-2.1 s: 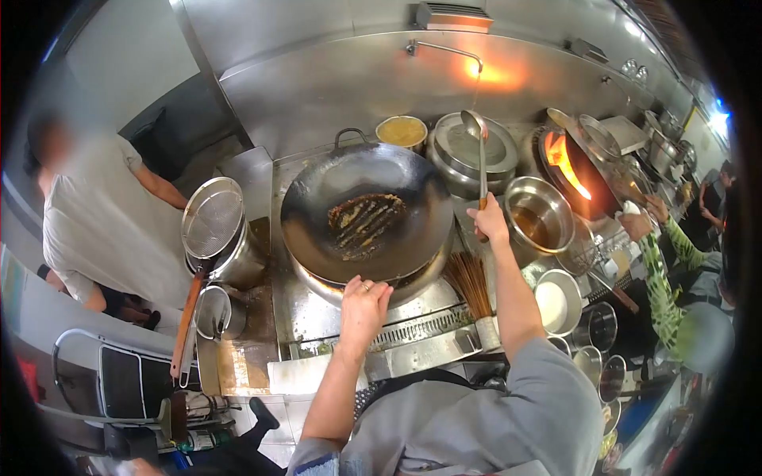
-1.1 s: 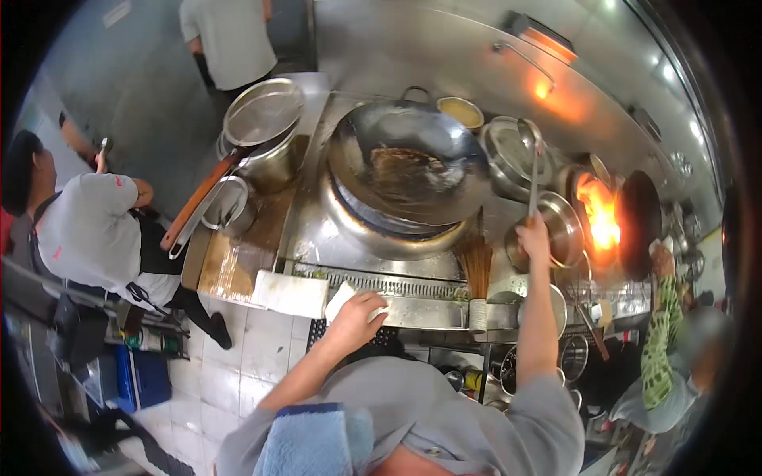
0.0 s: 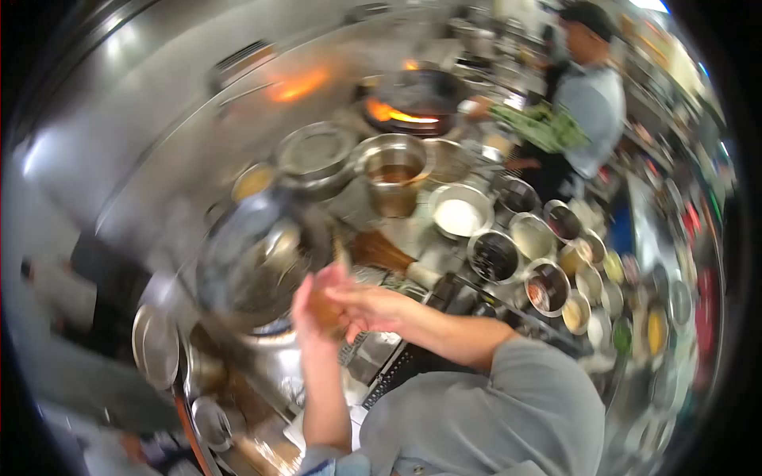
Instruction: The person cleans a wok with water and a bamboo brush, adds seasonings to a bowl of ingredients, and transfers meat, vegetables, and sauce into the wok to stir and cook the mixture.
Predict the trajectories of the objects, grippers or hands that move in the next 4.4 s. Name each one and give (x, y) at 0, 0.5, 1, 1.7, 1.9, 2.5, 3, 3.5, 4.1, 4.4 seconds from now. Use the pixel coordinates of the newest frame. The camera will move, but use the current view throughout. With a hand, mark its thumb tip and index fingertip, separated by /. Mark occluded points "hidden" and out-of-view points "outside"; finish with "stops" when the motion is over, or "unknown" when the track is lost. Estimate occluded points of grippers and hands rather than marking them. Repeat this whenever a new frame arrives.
steel ladle with wooden grip: (319, 268) (239, 349) (235, 350) (246, 344) (241, 334) (243, 336) (245, 328) (229, 339) (289, 420) (298, 417)
bamboo wok brush: (391, 256) (394, 257) (280, 269) (272, 266) (275, 270) (238, 163) (287, 217) (259, 178) (258, 265) (290, 236)
left hand: (305, 277)/(334, 270) (273, 389)/(263, 379) (253, 346)/(262, 340) (253, 353)/(268, 330) (252, 351)/(266, 331) (250, 397)/(240, 394) (276, 394)/(273, 397) (278, 384)/(277, 391) (349, 455)/(351, 463) (353, 449)/(348, 455)
right hand: (332, 289)/(325, 310) (419, 278)/(418, 262) (302, 256)/(286, 249) (295, 258)/(278, 250) (294, 252)/(278, 252) (273, 199)/(272, 163) (317, 222)/(298, 203) (297, 196)/(282, 164) (271, 254)/(256, 248) (302, 229)/(289, 222)

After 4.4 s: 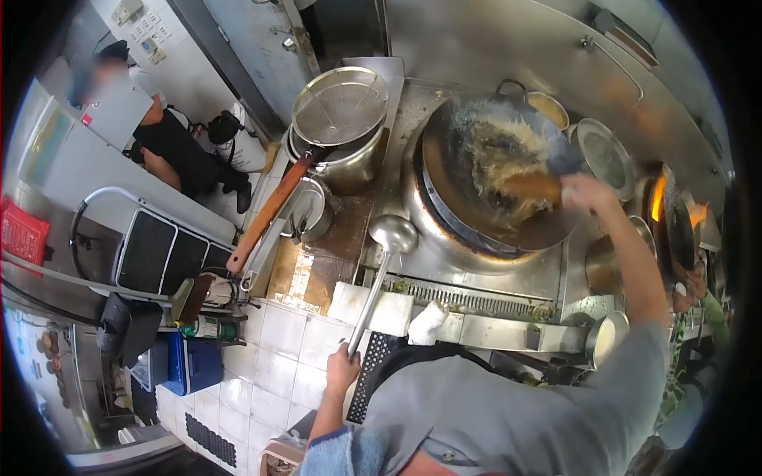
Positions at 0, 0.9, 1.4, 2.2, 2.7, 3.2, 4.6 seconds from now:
large black wok: (502, 174) (502, 174) (498, 176) (478, 148) (476, 140) (467, 155) (505, 175)
steel ladle with wooden grip: (373, 297) (413, 293) (413, 293) (413, 293) (413, 293) (413, 293) (381, 346)
bamboo wok brush: (538, 188) (496, 169) (535, 229) (512, 244) (571, 249) (542, 246) (557, 291)
small folded white cloth: (427, 324) (452, 309) (507, 261) (440, 227) (443, 246) (436, 256) (267, 398)
left hand: (360, 356)/(349, 353) (456, 322)/(465, 296) (513, 242)/(517, 249) (451, 220)/(451, 218) (450, 242)/(449, 237) (450, 266)/(444, 251) (276, 393)/(273, 384)
right hand: (562, 207)/(557, 186) (515, 200)/(517, 179) (584, 252)/(571, 225) (528, 294)/(542, 271) (566, 314)/(594, 290) (586, 287)/(575, 257) (370, 355)/(374, 354)

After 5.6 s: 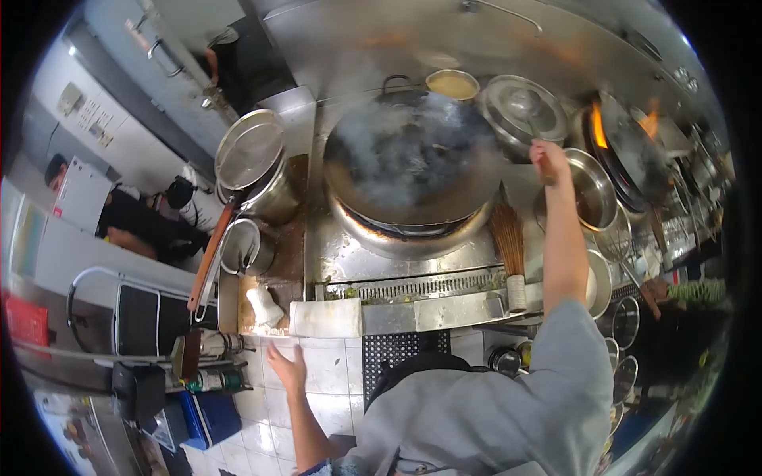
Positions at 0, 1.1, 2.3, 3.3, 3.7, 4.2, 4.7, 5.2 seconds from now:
left hand: (297, 347)/(268, 342) outside outside outside outside unknown
right hand: (535, 140)/(534, 142) (359, 457)/(358, 453) (364, 460)/(363, 456) (366, 458)/(365, 453) (364, 457)/(363, 452) (363, 457)/(362, 451) (357, 456)/(355, 450) (330, 375)/(329, 365)

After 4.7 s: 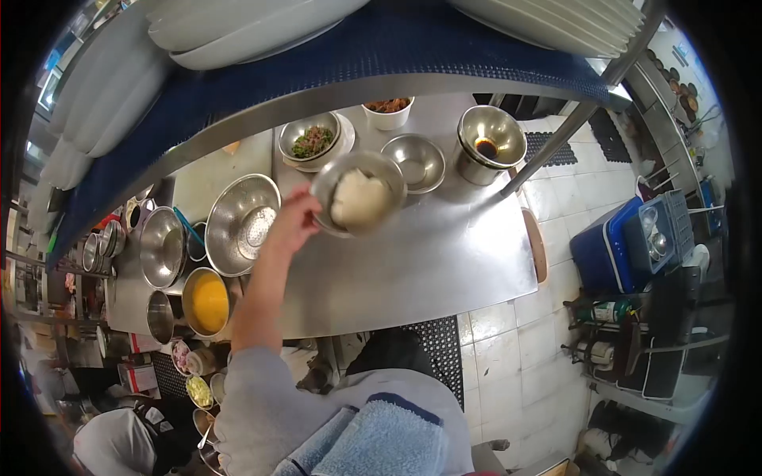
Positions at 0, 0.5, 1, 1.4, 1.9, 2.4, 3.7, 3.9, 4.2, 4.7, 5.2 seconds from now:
steel bowl of tofu: (358, 194) (501, 336) outside outside outside outside outside outside outside stops
left hand: (318, 199)/(314, 187) (486, 321)/(482, 310) outside outside outside outside outside outside outside outside outside
right hand: (481, 402)/(481, 401) outside outside outside outside outside outside outside outside outside outside

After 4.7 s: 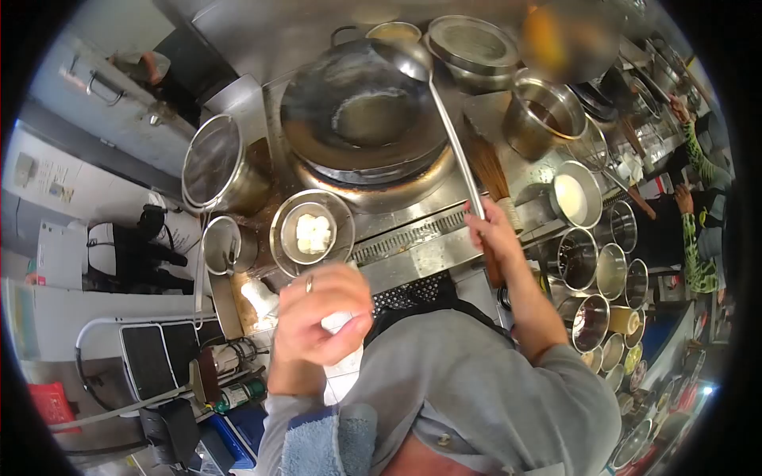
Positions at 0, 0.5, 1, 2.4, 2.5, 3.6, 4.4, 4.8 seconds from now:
steel ladle with wooden grip: (454, 143) (634, 250) (627, 275) (413, 136) (415, 140) (439, 182) stops
left hand: (367, 308)/(364, 296) (409, 181)/(399, 168) (408, 196)/(400, 167) (270, 421)/(231, 465) (286, 418)/(228, 472) unknown
right hand: (466, 218)/(465, 210) (620, 301)/(621, 282) (615, 295)/(614, 294) (425, 172)/(425, 156) (426, 174)/(424, 144) outside outside outside

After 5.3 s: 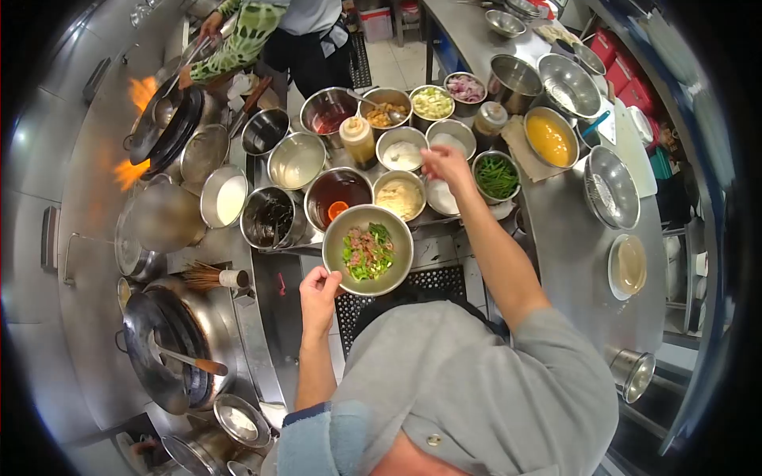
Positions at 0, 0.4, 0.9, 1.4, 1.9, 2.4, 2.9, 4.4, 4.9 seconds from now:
steel bowl of meat and green vegetables: (368, 250) (328, 207) (346, 189) (350, 198) (333, 202) (362, 178) (390, 179) (395, 202) (307, 260)
small steel seasoning spoon: (431, 159) (387, 147) (437, 157) (406, 139) (399, 143) (415, 129) (454, 129) (438, 160) (401, 197)
left hand: (337, 271)/(334, 280) (309, 238)/(307, 246) (326, 230)/(325, 236) (325, 240)/(323, 247) (316, 240)/(315, 248) (344, 202)/(343, 210) (371, 207)/(369, 215) (371, 229)/(372, 232) (295, 290)/(294, 297)
right hand: (423, 149)/(429, 150) (416, 164)/(412, 159) (451, 180)/(443, 169) (425, 143)/(421, 146) (440, 137)/(432, 141) (483, 134)/(471, 134) (497, 128)/(491, 131) (487, 146)/(477, 151) (433, 183)/(429, 185)

